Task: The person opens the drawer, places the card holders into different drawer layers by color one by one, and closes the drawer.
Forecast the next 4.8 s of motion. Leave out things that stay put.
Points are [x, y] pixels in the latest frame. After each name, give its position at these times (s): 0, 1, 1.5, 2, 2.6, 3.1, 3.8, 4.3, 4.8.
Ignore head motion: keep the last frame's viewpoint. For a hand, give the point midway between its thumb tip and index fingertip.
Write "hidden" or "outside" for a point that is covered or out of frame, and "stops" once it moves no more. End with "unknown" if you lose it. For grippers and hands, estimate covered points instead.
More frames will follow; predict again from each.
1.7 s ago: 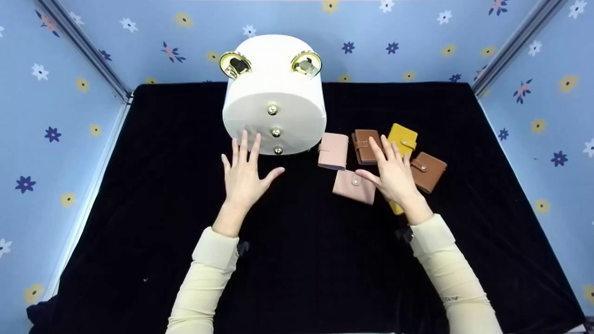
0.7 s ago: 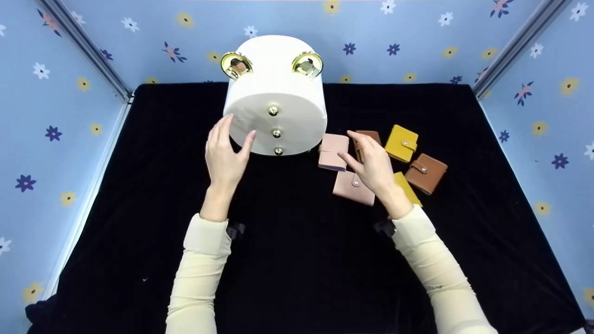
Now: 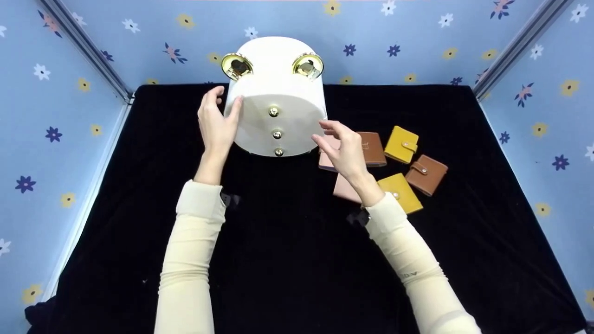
white arched drawer with gold knob: [274, 109] [274, 109] [274, 108] [273, 110] [274, 114] [274, 121] [275, 133] stops
left hand: [226, 88] [232, 67] [234, 67] stops
right hand: [309, 125] [277, 116] [267, 112] [264, 110] [265, 119] [264, 133] [263, 151] [265, 158] [279, 177]

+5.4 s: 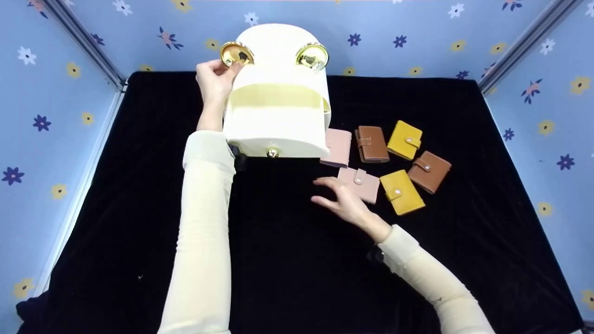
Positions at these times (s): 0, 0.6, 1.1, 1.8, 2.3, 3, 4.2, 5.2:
pink card holder with snap strap: [359, 185] [359, 185] [354, 184] [353, 184] [352, 187] [348, 188] [323, 151] [273, 101]
right hand: [307, 186] [333, 181] [340, 179] [340, 179] [339, 182] [336, 183] [308, 150] [261, 101]

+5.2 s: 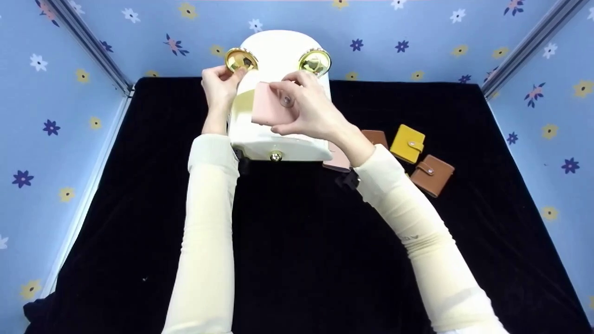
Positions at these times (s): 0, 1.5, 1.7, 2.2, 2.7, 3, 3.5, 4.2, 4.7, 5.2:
pink card holder with snap strap: [277, 105] [273, 129] stops
right hand: [265, 105] [279, 107] [289, 110] [310, 119] [324, 129] [327, 131] [331, 132] [332, 134] [333, 137] [332, 144]

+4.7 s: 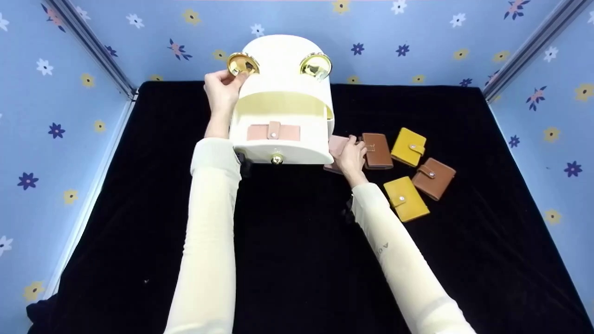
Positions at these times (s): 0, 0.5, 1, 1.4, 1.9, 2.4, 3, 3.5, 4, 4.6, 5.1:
pink card holder with thin strap: [338, 152] [338, 151] [338, 151] [342, 153] [348, 154] [352, 156] [354, 148] [346, 131] [322, 114] [288, 106] [269, 110]
right hand: [335, 140] [333, 148] [335, 146] [335, 144] [341, 146] [346, 147] [349, 138] [341, 120] [317, 102] [284, 97] [267, 105]

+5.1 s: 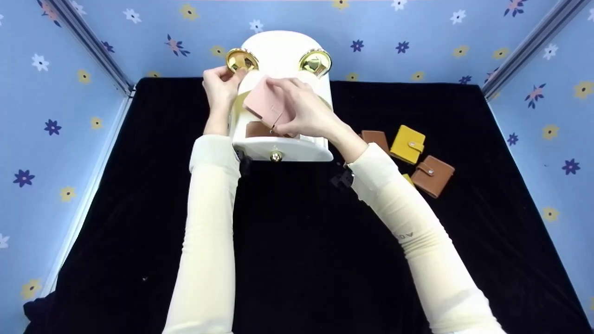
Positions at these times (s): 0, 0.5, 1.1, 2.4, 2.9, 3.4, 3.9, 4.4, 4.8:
white arched drawer with gold knob: [279, 138] [279, 138] [279, 138] [279, 138] [278, 138] [279, 133] [279, 121] [279, 110] [279, 108]
pink card holder with thin strap: [270, 107] [276, 119] [276, 119] [276, 119] [276, 119] [276, 119] [276, 119] [276, 119] hidden
right hand: [266, 102] [264, 102] [264, 120] [272, 162] [266, 158] [268, 153] [267, 138] [269, 123] [268, 115]

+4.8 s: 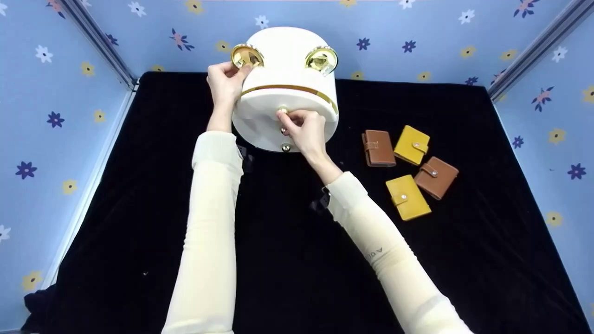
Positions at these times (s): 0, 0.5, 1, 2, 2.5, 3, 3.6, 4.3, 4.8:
white rectangular drawer with gold knob: [278, 128] [278, 128] [278, 128] [282, 126] [284, 127] [285, 134] [286, 142] [286, 148] [286, 148]
right hand: [273, 113] [275, 107] [275, 113] [275, 128] [274, 130] [274, 141] [276, 160] [276, 169] [283, 179]

